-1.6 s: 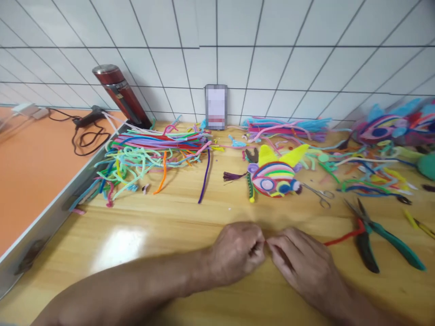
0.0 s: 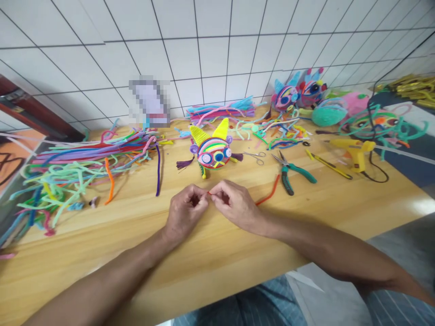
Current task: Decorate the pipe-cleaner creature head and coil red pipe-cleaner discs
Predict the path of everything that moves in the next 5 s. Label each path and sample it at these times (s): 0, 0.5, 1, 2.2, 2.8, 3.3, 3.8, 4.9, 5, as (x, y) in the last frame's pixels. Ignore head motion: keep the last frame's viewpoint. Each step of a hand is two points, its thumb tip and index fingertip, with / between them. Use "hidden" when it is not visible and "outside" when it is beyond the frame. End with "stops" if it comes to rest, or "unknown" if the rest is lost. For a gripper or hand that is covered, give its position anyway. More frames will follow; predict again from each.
red pipe cleaner: (260, 202) (264, 192) (262, 199) (265, 197) (264, 197) (260, 198) (266, 202) (270, 208) (273, 207)
left hand: (206, 196)/(206, 200) (212, 196)/(210, 200) (209, 190)/(206, 195) (205, 201)/(208, 202) (207, 198)/(210, 201) (207, 195)/(209, 199) (207, 188)/(209, 190) (209, 188)/(207, 196) (210, 191)/(208, 196)

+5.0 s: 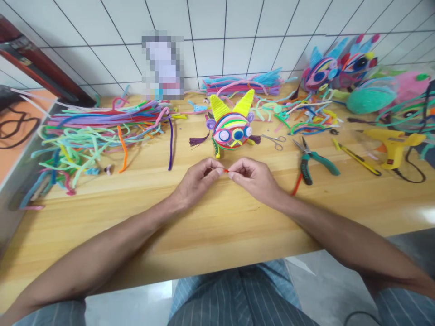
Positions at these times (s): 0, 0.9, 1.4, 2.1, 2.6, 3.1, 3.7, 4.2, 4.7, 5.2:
red pipe cleaner: (294, 193) (292, 188) (274, 185) (231, 180) (243, 195) (244, 193) (251, 202) (251, 199) (310, 196) (302, 188)
left hand: (225, 171)/(222, 176) (224, 181)/(226, 183) (224, 174)/(227, 179) (227, 181)/(226, 184) (226, 182)/(226, 185) (223, 180)/(228, 179) (223, 177)/(228, 176) (223, 175)/(228, 174) (221, 177)/(225, 180) (222, 179)/(224, 183)
right hand: (228, 174)/(230, 175) (232, 175)/(232, 183) (226, 177)/(231, 184) (230, 180)/(231, 186) (227, 180)/(234, 189) (223, 175)/(234, 183) stops

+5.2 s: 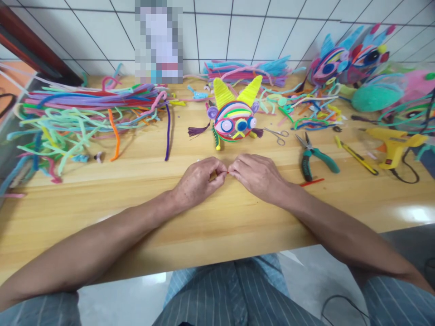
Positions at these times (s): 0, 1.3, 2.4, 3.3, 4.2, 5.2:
red pipe cleaner: (304, 184) (298, 186) (311, 194) (257, 202) (276, 204) (265, 205)
left hand: (221, 172)/(223, 176) (224, 169)/(223, 173) (226, 169)/(224, 174) (228, 162)/(220, 170) (224, 175)/(225, 179) (227, 171)/(225, 174)
right hand: (231, 169)/(232, 174) (231, 168)/(231, 173) (233, 169)/(232, 173) (226, 173)/(230, 174) (235, 177)/(235, 179) (232, 174)/(236, 177)

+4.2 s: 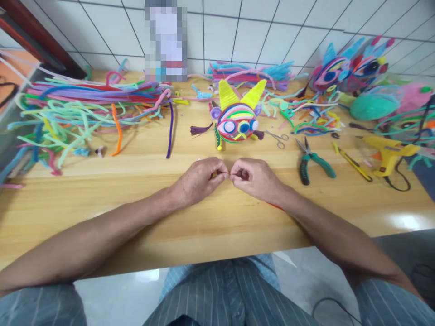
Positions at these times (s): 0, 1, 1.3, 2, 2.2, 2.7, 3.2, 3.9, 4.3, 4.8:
red pipe cleaner: (274, 206) (263, 206) (309, 198) (257, 207) (262, 207) (260, 204) (256, 207) (255, 201) (264, 199) (256, 200)
left hand: (224, 175)/(224, 179) (227, 171)/(226, 175) (226, 170)/(225, 175) (229, 163)/(224, 169) (226, 169)/(225, 171) (226, 170)/(224, 174) (227, 160)/(224, 166) (232, 164)/(224, 170) (232, 170)/(227, 170) (233, 168)/(224, 171)
right hand: (235, 178)/(235, 179) (232, 175)/(236, 178) (233, 174)/(235, 176) (228, 172)/(234, 175) (231, 174)/(235, 176) (230, 175)/(233, 179) (230, 173)/(235, 176) (223, 173)/(229, 177) (232, 170)/(237, 174) (224, 171)/(232, 175)

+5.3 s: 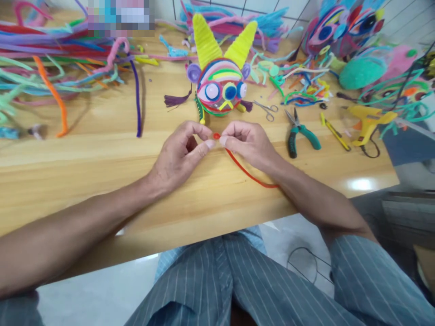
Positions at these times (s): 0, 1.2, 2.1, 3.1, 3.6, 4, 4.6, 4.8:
red pipe cleaner: (249, 176) (255, 174) (252, 173) (250, 173) (250, 174) (250, 177) (232, 188) (223, 193)
left hand: (220, 145)/(213, 144) (231, 181)/(226, 171) (195, 151)/(186, 157) unknown
right hand: (217, 139)/(225, 143) (222, 133)/(227, 137) (222, 137)/(226, 140) (220, 138)/(224, 143) (219, 139)/(223, 144) (216, 148)/(220, 150) (198, 142)/(210, 143) (186, 132)/(205, 138)

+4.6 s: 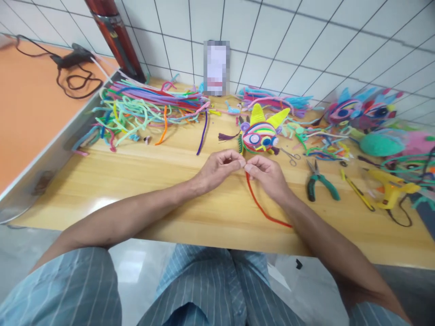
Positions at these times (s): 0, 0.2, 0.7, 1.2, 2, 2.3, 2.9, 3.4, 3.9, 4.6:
red pipe cleaner: (259, 206) (252, 207) (280, 193) (291, 197) (301, 197) (302, 199) (299, 202) (297, 199) (291, 200) (284, 202)
left hand: (249, 164)/(242, 167) (247, 157)/(240, 161) (253, 146)/(248, 145) (310, 116)/(276, 132) (267, 109)/(264, 112) (258, 102)/(263, 102) (214, 118)/(222, 114) (216, 134)/(217, 131) (213, 111)/(214, 123) (219, 107)/(213, 121)
right hand: (241, 168)/(246, 171) (238, 160)/(245, 166) (249, 144)/(257, 151) (283, 127)/(280, 140) (286, 131)/(286, 139) (288, 131)/(288, 139) (289, 131)/(290, 140) (283, 133)/(285, 142) (278, 137)/(278, 145) (267, 141)/(268, 148)

